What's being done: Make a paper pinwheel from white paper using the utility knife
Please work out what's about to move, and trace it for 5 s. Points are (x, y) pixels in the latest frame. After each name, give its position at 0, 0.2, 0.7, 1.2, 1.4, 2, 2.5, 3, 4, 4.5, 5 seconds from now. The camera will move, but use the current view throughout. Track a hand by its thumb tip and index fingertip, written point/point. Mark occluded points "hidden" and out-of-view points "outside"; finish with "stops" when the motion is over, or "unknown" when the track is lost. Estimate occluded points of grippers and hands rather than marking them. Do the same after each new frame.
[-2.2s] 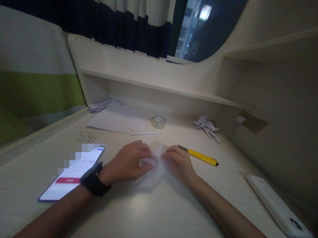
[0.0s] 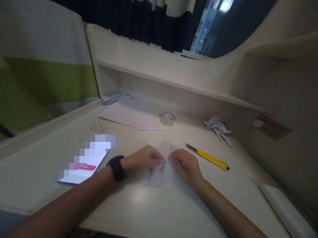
white folded paper pinwheel head: (163, 165) (164, 165) (164, 165) (164, 166) (164, 166) (164, 165) (164, 166) (164, 166) (163, 167) (166, 161) (167, 158)
right hand: (175, 159)/(170, 161) (174, 159)/(170, 161) (174, 160)/(169, 161) (173, 164)/(168, 162) (174, 162)/(169, 162) (174, 162)/(168, 162) (174, 163)/(168, 163) (174, 163)/(168, 163) (169, 167)/(168, 165) (172, 161)/(173, 165) (171, 160)/(173, 165)

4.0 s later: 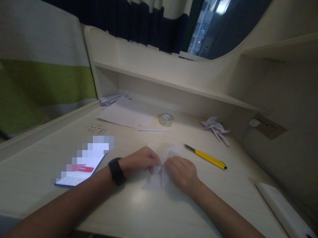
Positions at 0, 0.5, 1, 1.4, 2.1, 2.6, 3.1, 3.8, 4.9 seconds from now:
white folded paper pinwheel head: (161, 167) (164, 161) (165, 159) (165, 155) (164, 153) stops
left hand: (159, 164)/(157, 171) (163, 161)/(159, 169) (164, 159)/(160, 167) (163, 158)/(160, 167) (165, 157)/(161, 162) (165, 157)/(162, 162) (165, 158)/(163, 162) (166, 158)/(163, 162) (167, 158)/(163, 163)
right hand: (167, 167)/(166, 166) (170, 162)/(171, 166) (169, 161)/(171, 165) (170, 159)/(171, 163) stops

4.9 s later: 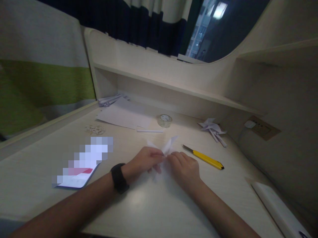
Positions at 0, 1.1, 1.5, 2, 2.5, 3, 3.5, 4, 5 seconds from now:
white folded paper pinwheel head: (164, 153) (166, 153) (166, 153) (166, 154) (165, 153) (167, 153) (167, 151) (171, 150) (177, 150)
left hand: (166, 159)/(162, 164) (165, 156)/(164, 162) (165, 157)/(164, 162) (166, 157)/(166, 163) (156, 143)/(156, 136) (163, 165)/(174, 153) (166, 158)/(165, 158) (167, 156)/(173, 154) (164, 154)/(174, 150)
right hand: (171, 158)/(170, 162) (168, 158)/(170, 160) (169, 158)/(170, 159) (166, 160)/(169, 154) (169, 157)/(171, 148) (170, 159)/(172, 152) (168, 162)/(173, 157) (172, 160)/(177, 157) (174, 156)/(180, 157)

